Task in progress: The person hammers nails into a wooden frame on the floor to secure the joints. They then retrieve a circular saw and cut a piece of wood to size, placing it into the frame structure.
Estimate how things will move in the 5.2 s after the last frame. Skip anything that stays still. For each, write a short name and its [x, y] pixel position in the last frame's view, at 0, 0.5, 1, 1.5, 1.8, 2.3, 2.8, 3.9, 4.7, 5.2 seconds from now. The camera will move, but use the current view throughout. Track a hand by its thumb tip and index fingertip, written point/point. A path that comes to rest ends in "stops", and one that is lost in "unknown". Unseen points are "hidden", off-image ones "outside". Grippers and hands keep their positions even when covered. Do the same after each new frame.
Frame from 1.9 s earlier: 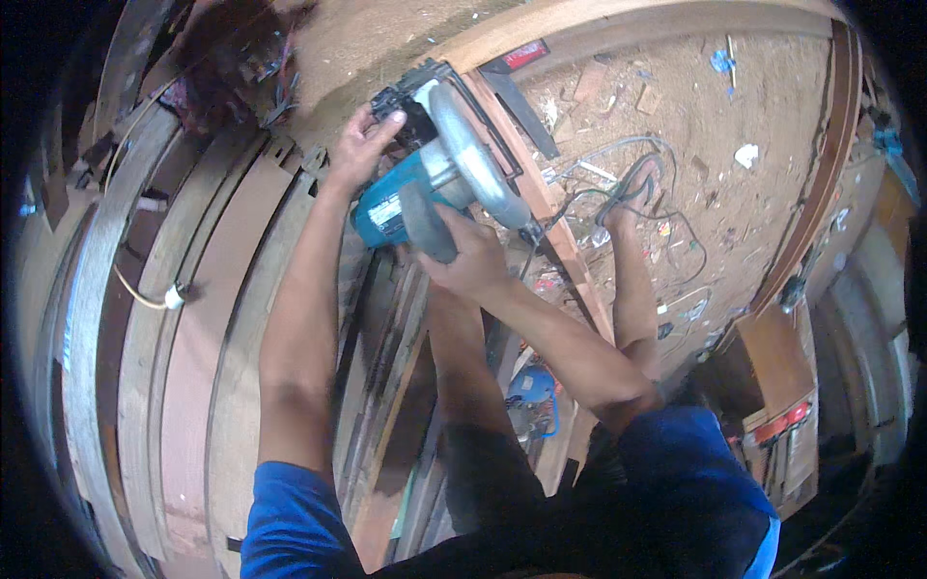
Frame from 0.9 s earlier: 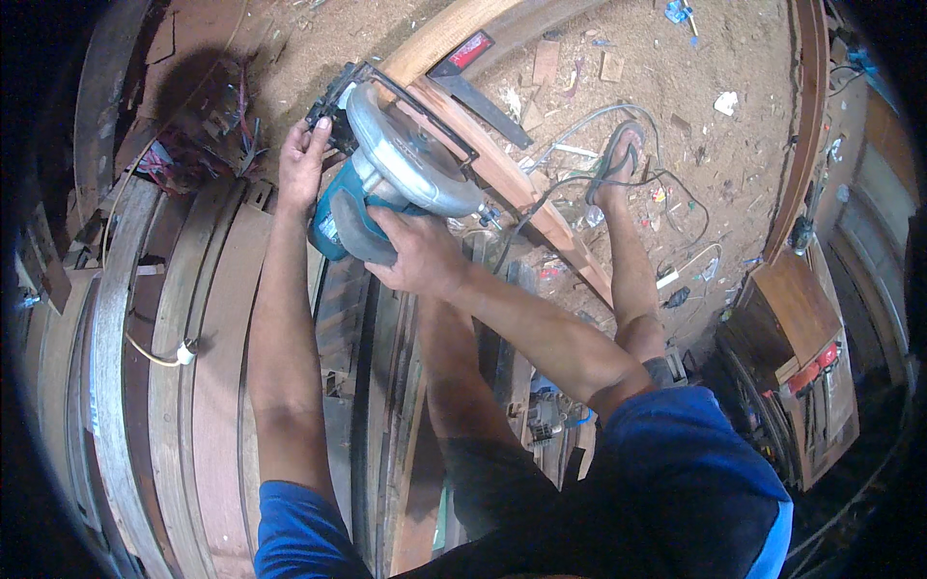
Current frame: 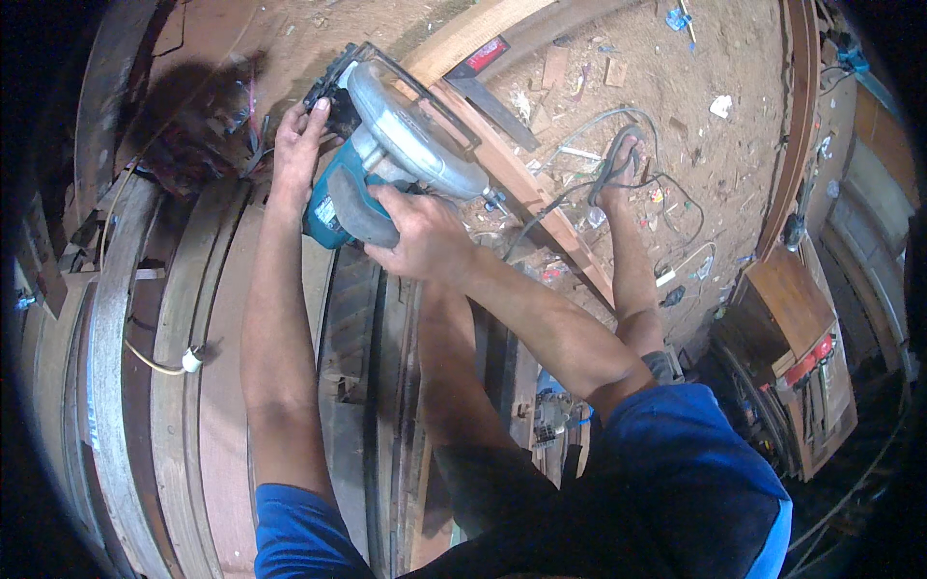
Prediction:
teal circular saw: [385, 152] [360, 142] [597, 191] [562, 209] [437, 215] [418, 175] [423, 167] [395, 155] [456, 190] [729, 165]
left hand: [324, 100]/[322, 101] [303, 93]/[304, 91] [388, 89]/[382, 77] [342, 151]/[353, 152] [372, 160]/[372, 156] [356, 120]/[350, 113] [338, 113]/[339, 108] [320, 97]/[321, 92] [318, 110]/[330, 101] [399, 69]/[392, 67]
right hand: [372, 248]/[372, 190] [356, 243]/[353, 180] [617, 274]/[625, 242] [582, 277]/[586, 245] [462, 287]/[459, 243] [407, 264]/[410, 212] [395, 266]/[400, 212] [372, 253]/[372, 195] [493, 281]/[501, 228] [744, 212]/[747, 188]

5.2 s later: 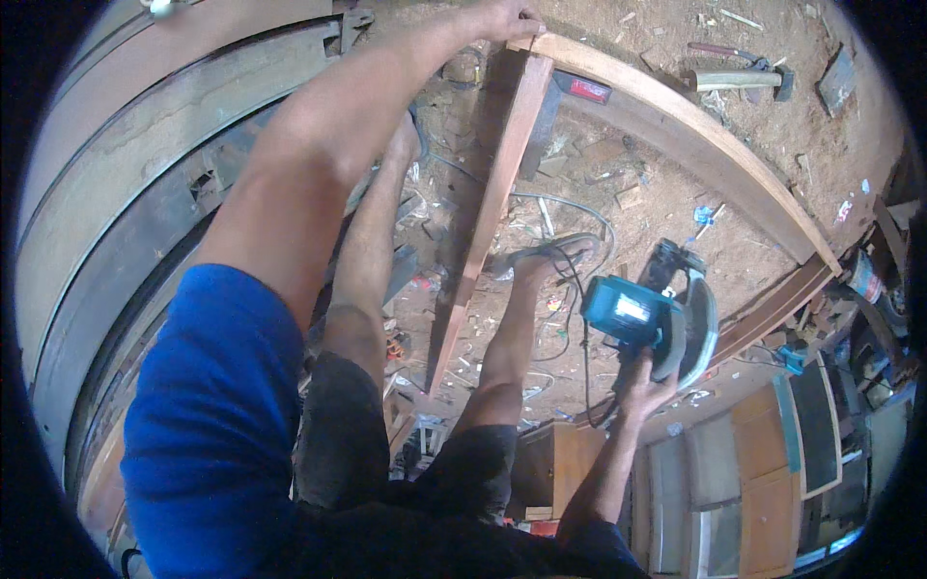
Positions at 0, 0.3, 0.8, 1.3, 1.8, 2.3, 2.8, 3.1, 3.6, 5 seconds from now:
teal circular saw: [659, 316] [658, 323] [639, 364] [630, 318] stops
left hand: [541, 32]/[535, 27] [539, 6]/[529, 10] [532, 52]/[514, 17] [521, 32]/[504, 10] [526, 40]/[524, 26] [528, 31]/[522, 25] [414, 120]/[400, 124] [307, 280]/[290, 279] [667, 403]/[625, 377] unknown
right hand: [648, 350]/[662, 338] [654, 350]/[665, 340] [625, 355]/[643, 348] [606, 302]/[619, 298] [520, 186]/[538, 171] [497, 149]/[522, 147] [525, 241]/[529, 235] [592, 382]/[590, 375] [699, 426]/[698, 416] unknown

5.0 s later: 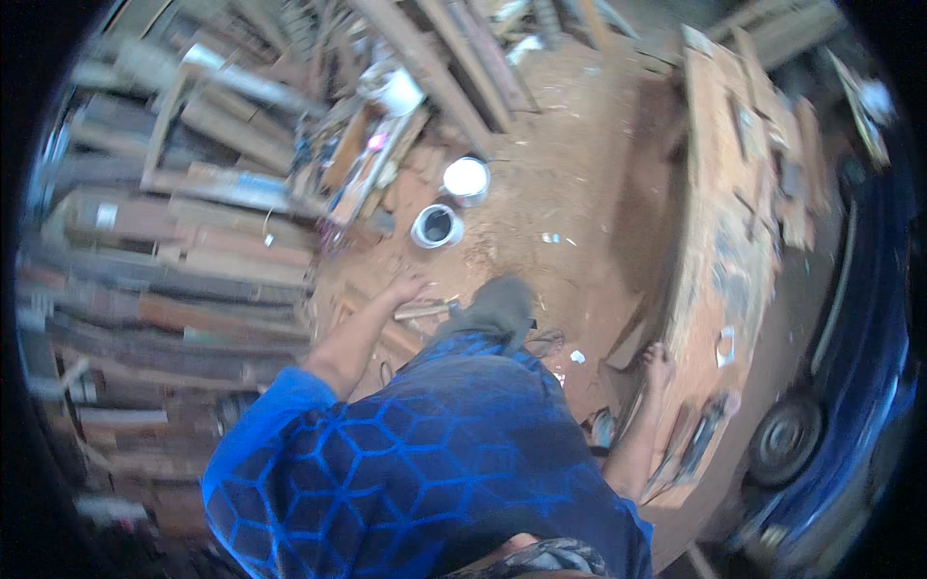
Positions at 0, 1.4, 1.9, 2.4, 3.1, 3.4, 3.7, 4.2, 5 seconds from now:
wooden club mallet with chisel: hidden [720, 115] [588, 186] [478, 162] [486, 80] [499, 65] [448, 83] [322, 107] [479, 55]
long flat dark metal blade: hidden hidden [332, 195] [340, 196] [487, 97] [540, 97] [572, 99] [579, 190] [606, 187]
left hand: [419, 280]/[420, 281] [476, 227]/[471, 241] [339, 212]/[332, 210] [346, 225]/[339, 219] [473, 104]/[476, 115] [490, 89]/[490, 98] [442, 104]/[440, 110] [302, 125]/[298, 129] [487, 63]/[475, 68]
right hand: [652, 338]/[649, 338] [709, 142]/[709, 143] [584, 197]/[579, 202] [472, 187]/[467, 196] [484, 101]/[473, 112] [544, 80]/[526, 93] [567, 91]/[559, 99] [565, 180]/[559, 187] [602, 177]/[591, 188]

